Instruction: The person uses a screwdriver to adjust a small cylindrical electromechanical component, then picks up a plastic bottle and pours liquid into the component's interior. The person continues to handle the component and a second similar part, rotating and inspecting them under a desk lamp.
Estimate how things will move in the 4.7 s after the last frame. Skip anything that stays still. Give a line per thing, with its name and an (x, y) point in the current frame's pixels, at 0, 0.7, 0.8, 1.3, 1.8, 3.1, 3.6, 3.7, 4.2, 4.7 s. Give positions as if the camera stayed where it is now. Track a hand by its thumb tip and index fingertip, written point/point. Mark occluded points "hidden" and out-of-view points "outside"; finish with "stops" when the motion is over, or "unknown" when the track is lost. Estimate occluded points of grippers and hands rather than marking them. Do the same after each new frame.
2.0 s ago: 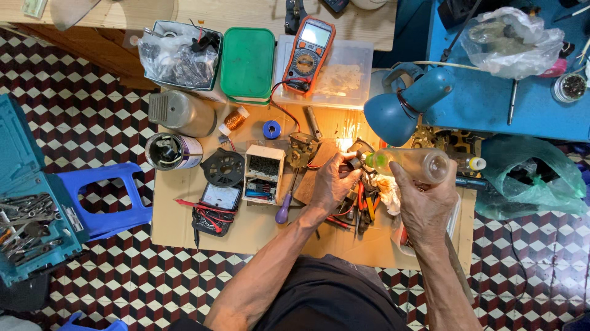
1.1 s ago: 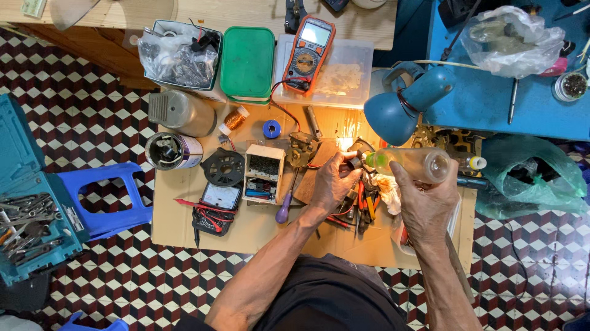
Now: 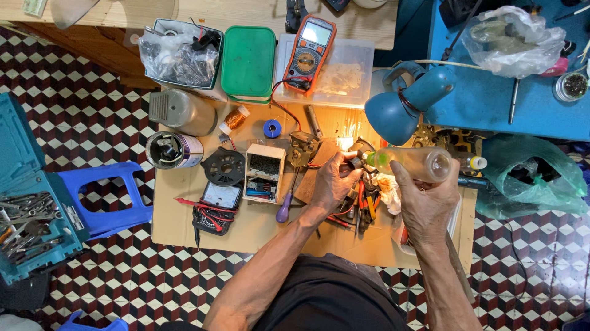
clear plastic bottle with green cap: (414, 164) (415, 165) (415, 164) (413, 165) (414, 165) (440, 181) (448, 192) (442, 188) (425, 176) (424, 172)
left hand: (361, 171)/(357, 156) (359, 171)/(355, 157) (360, 170)/(355, 156) (360, 171)/(356, 156) (360, 172)/(356, 157) (357, 169)/(350, 154) (333, 155)/(339, 147) (332, 154)/(339, 148) (336, 152)/(345, 146) (337, 152)/(345, 148)
right hand: (393, 166)/(425, 157) (394, 167)/(425, 160) (394, 167)/(426, 159) (393, 167)/(423, 161) (393, 166)/(423, 159) (433, 183)/(451, 176) (454, 196)/(451, 188) (445, 192)/(444, 184) (417, 178)/(429, 172) (416, 175)/(427, 168)

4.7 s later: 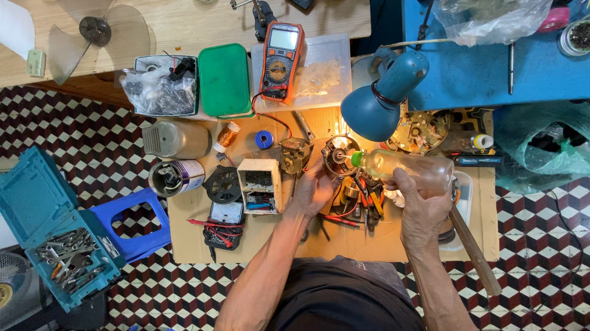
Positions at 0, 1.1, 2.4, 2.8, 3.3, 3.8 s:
clear plastic bottle with green cap: (407, 169) (407, 168) (401, 168) (401, 168) (398, 169) (393, 169)
right hand: (398, 174)/(412, 163) (396, 172)/(416, 158) (389, 173)/(410, 161) (387, 173)/(410, 160) (383, 174)/(409, 158) (378, 176)/(403, 162)

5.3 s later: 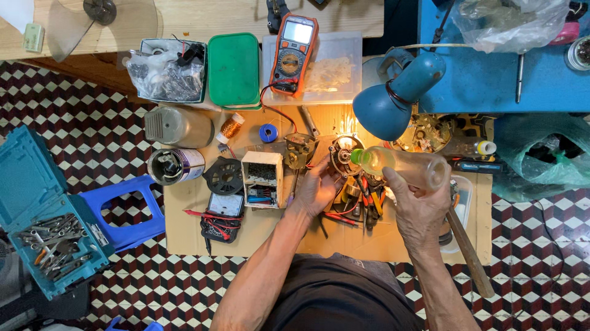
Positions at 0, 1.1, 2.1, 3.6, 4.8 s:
clear plastic bottle with green cap: (405, 165) (405, 166) (406, 166) (404, 165) (436, 174)
right hand: (386, 172)/(414, 159) (388, 173)/(417, 158) (387, 171)/(417, 157) (388, 171)/(415, 156) (428, 176)/(445, 164)

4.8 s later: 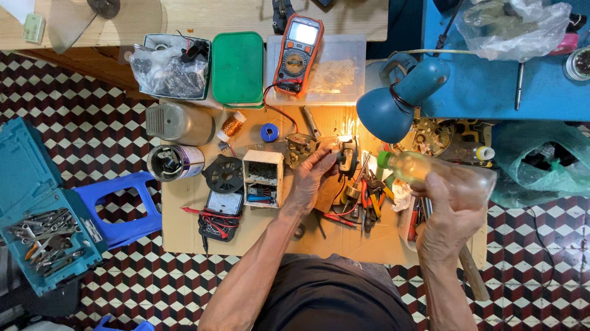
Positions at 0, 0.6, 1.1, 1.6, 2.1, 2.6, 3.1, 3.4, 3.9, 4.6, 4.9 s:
clear plastic bottle with green cap: (439, 177) (428, 174) (417, 172) (412, 170) (410, 172) (409, 173) (441, 188) (452, 204) (427, 201) (533, 322) (545, 323)
round metal motor end cap: (347, 157) (349, 155) (350, 155) (351, 157) (351, 158) (350, 158) (340, 153) (326, 156) (239, 188) (417, 188) (447, 180)
left hand: (330, 158)/(334, 149) (336, 160)/(333, 151) (340, 163)/(334, 154) (340, 165)/(336, 156) (341, 167)/(337, 157) (340, 169)/(335, 158) (326, 161)/(325, 151) (309, 166)/(310, 154) (224, 199)/(226, 185) (404, 186)/(411, 173) (441, 177)/(444, 163)
right hand: (431, 178)/(448, 167) (420, 175)/(428, 165) (406, 174)/(430, 163) (399, 175)/(423, 163) (394, 173)/(419, 163) (393, 178)/(419, 165) (443, 192)/(445, 183) (458, 210)/(454, 195) (434, 203)/(427, 193) outside/(542, 317) outside/(555, 321)

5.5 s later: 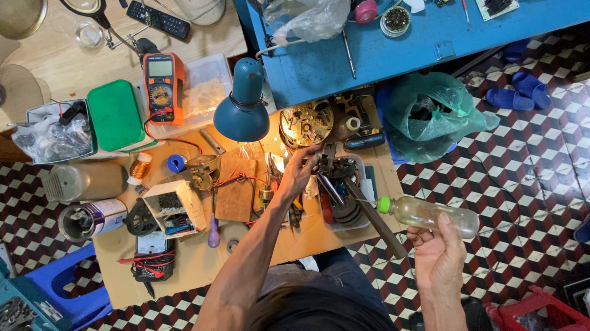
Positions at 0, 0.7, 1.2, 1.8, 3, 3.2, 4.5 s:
clear plastic bottle with green cap: (431, 216) (400, 220) (374, 226) (329, 196) (330, 204) (327, 201) (331, 178)
motor stator housing with red wires: (204, 171) (204, 171) (204, 171) (204, 171) (205, 170) (204, 169) (238, 172)
left hand: (319, 153)/(322, 144) (238, 204)/(241, 195) (270, 205)/(261, 197) (191, 260)/(192, 256) (215, 173)/(186, 177) (212, 174)/(186, 174) (216, 174)/(234, 173)
right hand: (445, 218)/(437, 210) (413, 224)/(406, 214) (385, 230)/(382, 220) (339, 199)/(332, 192) (338, 202)/(335, 194) (334, 196)/(329, 189) (339, 178)/(336, 170)

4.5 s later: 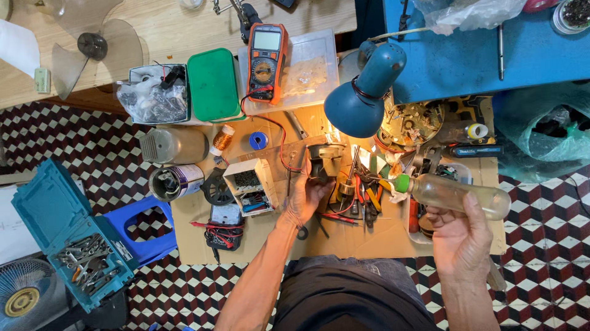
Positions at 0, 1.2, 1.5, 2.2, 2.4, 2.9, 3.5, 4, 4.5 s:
clear plastic bottle with green cap: (454, 195) (417, 176) (409, 177) (399, 177) (384, 191) (382, 189) (389, 176) stops
motor stator housing with red wires: (324, 162) (334, 165) (338, 166) (336, 169) (335, 168) (336, 172) stops
left hand: (306, 162)/(320, 162) (325, 167)/(350, 168) (329, 167)/(351, 168) (319, 162)/(348, 170) (314, 162)/(347, 162) (323, 166)/(346, 167) (324, 164)/(348, 172) (323, 166)/(351, 176) (326, 168)/(352, 178)
right hand: (471, 199)/(460, 186) (410, 180)/(426, 164) (395, 183)/(422, 168) (380, 189)/(408, 170) (366, 208)/(397, 180) (365, 197)/(390, 183) (372, 180)/(398, 169) stops

